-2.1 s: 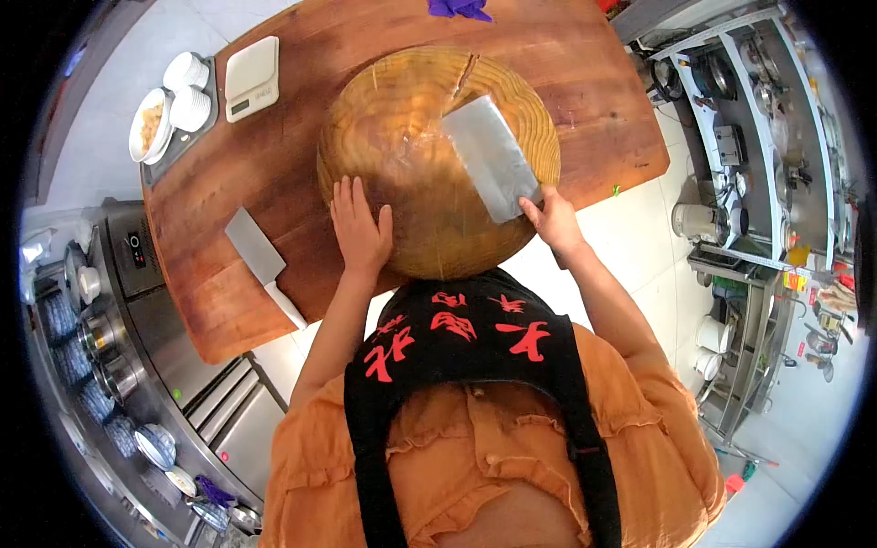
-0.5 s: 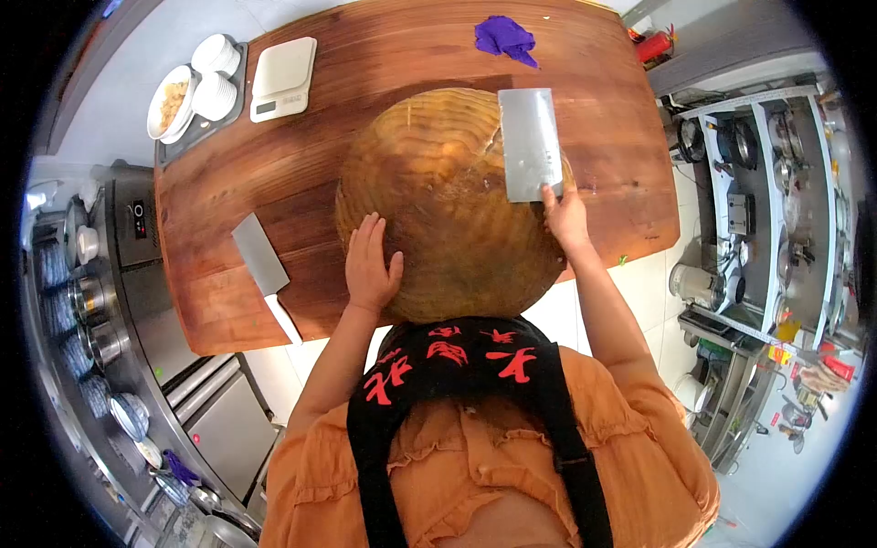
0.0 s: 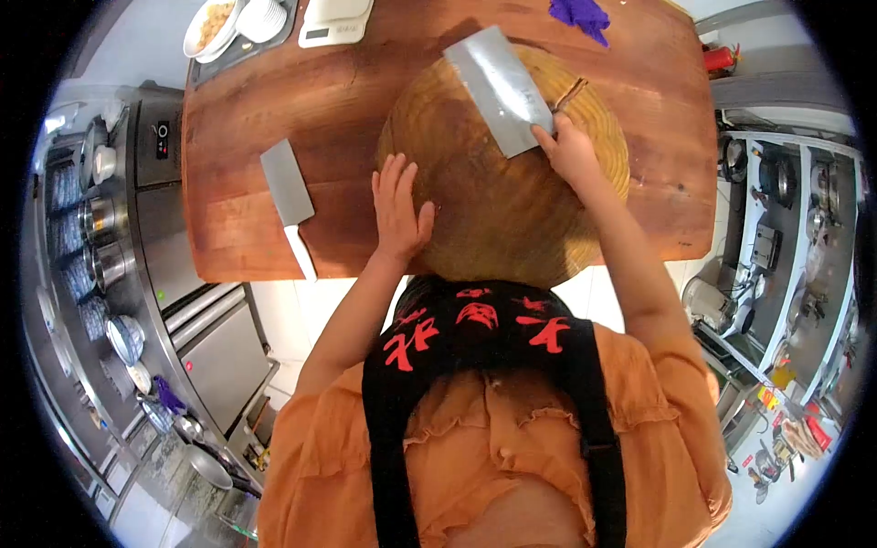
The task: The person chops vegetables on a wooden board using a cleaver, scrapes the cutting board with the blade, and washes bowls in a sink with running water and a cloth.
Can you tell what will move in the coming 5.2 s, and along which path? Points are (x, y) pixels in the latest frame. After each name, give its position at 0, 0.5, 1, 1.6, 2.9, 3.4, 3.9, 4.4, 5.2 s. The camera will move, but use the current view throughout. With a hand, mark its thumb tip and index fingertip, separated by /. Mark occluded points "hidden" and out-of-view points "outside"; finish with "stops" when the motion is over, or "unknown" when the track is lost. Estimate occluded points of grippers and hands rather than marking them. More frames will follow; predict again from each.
cleaver with wooden handle: (503, 97) (498, 176) (580, 258) (463, 230) (586, 168) (585, 103) (491, 93) (444, 168) (459, 238)
left hand: (425, 197)/(408, 165) (366, 190)/(362, 166) (427, 224)/(403, 180) (405, 225)/(373, 187) (440, 200)/(410, 165) (435, 196)/(408, 164) (429, 197)/(402, 166) (347, 209)/(340, 187) (410, 220)/(396, 184)
right hand: (533, 132)/(551, 131) (536, 208)/(553, 207) (571, 300)/(583, 307) (482, 279)/(506, 271) (599, 212)/(612, 213) (592, 141)/(595, 157) (524, 126)/(541, 129) (494, 180)/(515, 170) (467, 293)/(493, 286)

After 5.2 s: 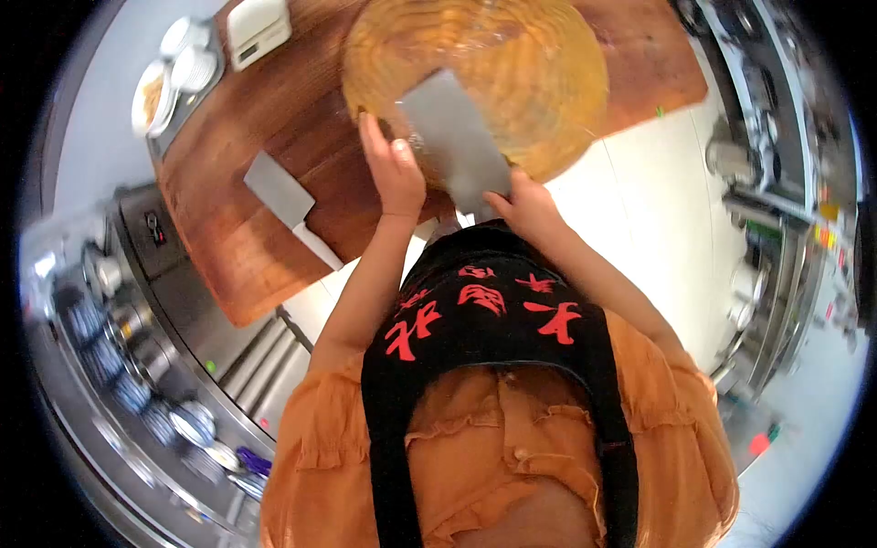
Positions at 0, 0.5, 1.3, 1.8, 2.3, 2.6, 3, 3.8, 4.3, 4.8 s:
cleaver with wooden handle: (459, 147) (469, 150) (427, 132) (390, 145) (558, 207) (621, 243) (592, 177) (600, 181) (616, 213) (616, 235)
left hand: (399, 141)/(371, 117) (415, 131)/(397, 111) (348, 149)/(351, 130) (345, 157)/(355, 142) (448, 221)/(455, 225) (515, 188)/(521, 193) (564, 176)/(563, 198) (557, 167)/(553, 170) (541, 148)/(539, 152) (537, 146)/(537, 144)
right hand: (492, 196)/(515, 181) (488, 194)/(505, 180) (460, 175)/(482, 166) (431, 169)/(448, 153) (592, 247)/(597, 251) (636, 270)/(635, 277) (598, 195)/(597, 202) (609, 194)/(608, 201) (631, 238)/(631, 245) (629, 262)/(624, 267)

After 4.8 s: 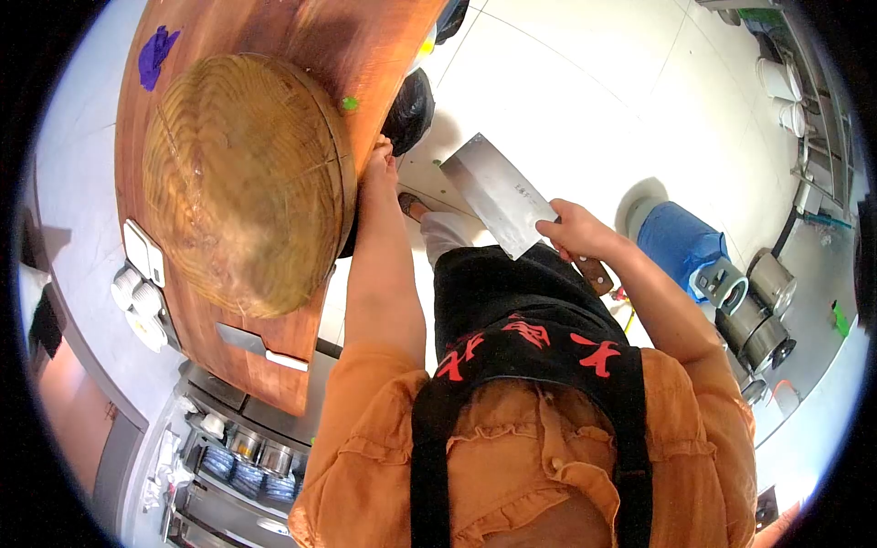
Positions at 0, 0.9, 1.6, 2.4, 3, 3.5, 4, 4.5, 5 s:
cleaver with wooden handle: (504, 199) (478, 113) (300, 198) (313, 262) (468, 205) (506, 179) (240, 192) (203, 214) (219, 204)
left hand: (384, 138)/(382, 137) (407, 159)/(418, 161) (239, 350)/(233, 338) (246, 327)/(235, 312) (352, 270)/(349, 242) (328, 295)/(323, 268) (269, 374)/(262, 358) (331, 454)/(324, 445) (395, 497)/(388, 489)
right hand: (540, 226)/(547, 227) (508, 182)/(516, 193) (300, 249)/(318, 238) (330, 308)/(348, 297) (486, 244)/(502, 238) (520, 237)/(524, 235) (288, 292)/(250, 294) (227, 303)/(214, 290) (347, 472)/(344, 476)

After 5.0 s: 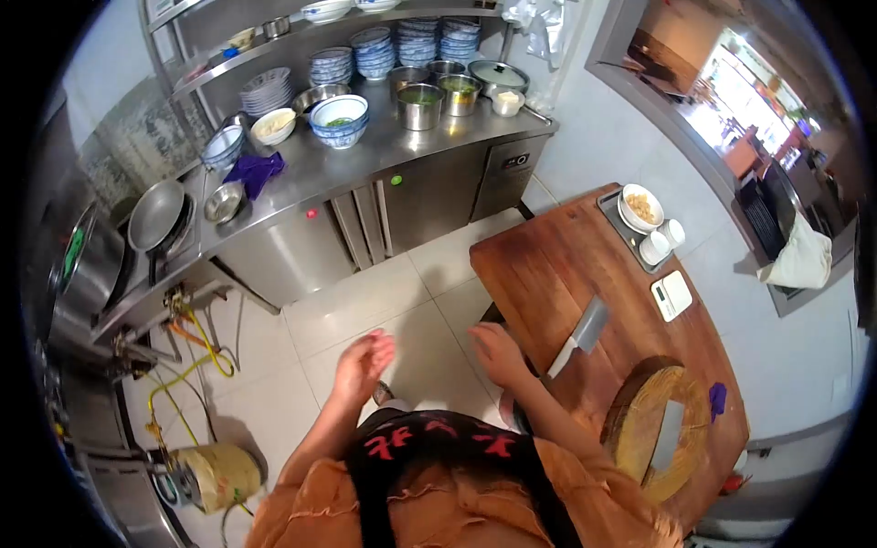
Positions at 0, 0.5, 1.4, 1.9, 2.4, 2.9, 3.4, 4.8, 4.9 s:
purple cloth: (254, 170) (254, 170) (283, 165) (363, 161) (410, 137) (379, 352) outside hidden hidden
left hand: (369, 340)/(380, 333) (223, 309)/(231, 303) (207, 230)/(215, 228) (218, 213)/(222, 211) (264, 163)/(270, 162) (357, 244)/(359, 252) (442, 525)/(433, 530) unknown
right hand: (479, 345)/(472, 329) (306, 243)/(297, 232) (278, 171)/(276, 162) (368, 159)/(366, 151) (416, 116)/(405, 118) (398, 363)/(407, 342) outside unknown

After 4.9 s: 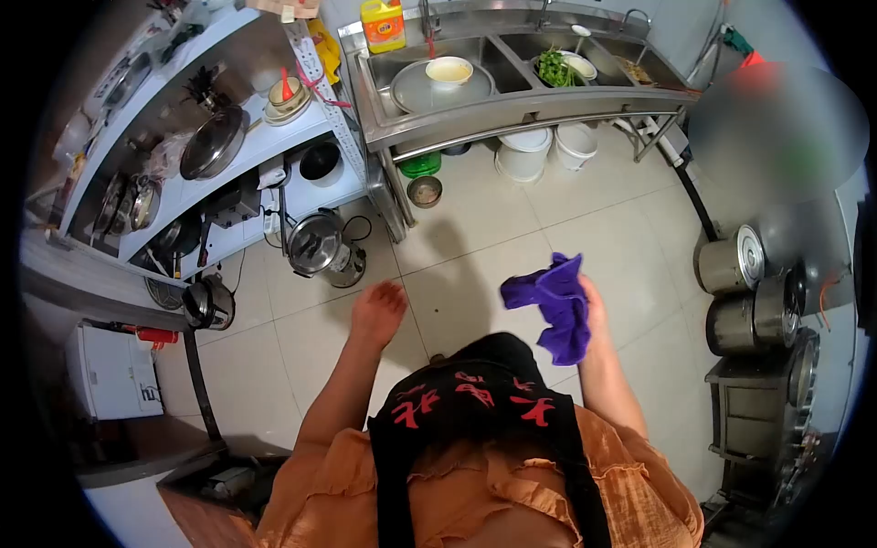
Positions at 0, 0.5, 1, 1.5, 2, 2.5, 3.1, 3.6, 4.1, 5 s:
purple cloth: (555, 303) (520, 79) (454, 95) (447, 79) (450, 99) (467, 87) (443, 105) (437, 101) stops
left hand: (374, 284)/(386, 284) (410, 110)/(426, 106) (429, 87)/(429, 102) (435, 105)/(443, 107) (444, 85)/(432, 93) (432, 88)/(415, 94) (429, 98)/(416, 102) (432, 91)/(422, 102) (426, 86)/(416, 92) (430, 80)/(418, 91)
right hand: (579, 273)/(555, 267) (524, 60)/(513, 63) (462, 104)/(455, 104) (441, 83)/(439, 85) (464, 100)/(462, 98) (472, 81)/(472, 82) (446, 114)/(444, 117) (449, 108)/(447, 111) (450, 105)/(448, 107) (423, 96)/(420, 105)

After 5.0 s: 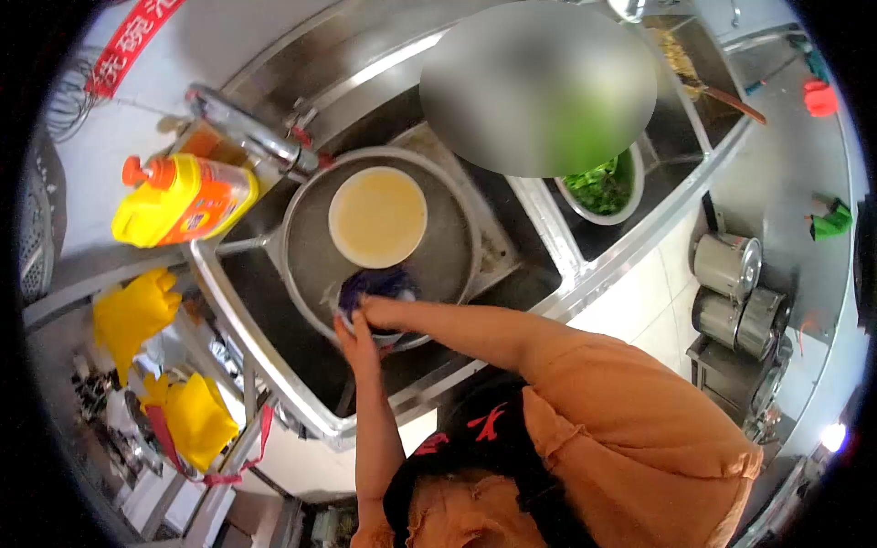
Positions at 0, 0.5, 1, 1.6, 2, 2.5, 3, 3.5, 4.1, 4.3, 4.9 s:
purple cloth: (373, 288) (402, 278) (344, 306) (417, 330) (410, 290) (424, 274) (429, 233) (417, 247) (375, 284) (376, 292) (357, 242)
small white bowl: (375, 307) (337, 321) (352, 314) (369, 304) (391, 146) (427, 69) (427, 69) (427, 69) hidden hidden hidden
white bowl with yellow residue: (378, 216) (378, 216) (378, 216) (378, 216) (378, 216) (378, 216) (400, 226) (394, 234) (377, 257) (369, 265) (384, 284)
left hand: (355, 312)/(339, 311) (318, 348)/(302, 335) (372, 333)/(370, 324) (353, 317)/(333, 312) (383, 184)/(359, 166) (390, 95)/(363, 96) (370, 262)/(375, 261) (386, 271)/(378, 261) (359, 283)/(341, 274) (345, 286)/(332, 281) (362, 311)/(346, 291)
right hand: (351, 312)/(352, 313) (424, 293)/(420, 286) (355, 344)/(353, 323) (398, 272)/(378, 283) (417, 267)/(412, 271) (428, 252)/(419, 261) (407, 259)/(409, 256) (413, 275)/(406, 267) (390, 308)/(383, 303) (397, 312)/(398, 306) (368, 296)/(365, 294)

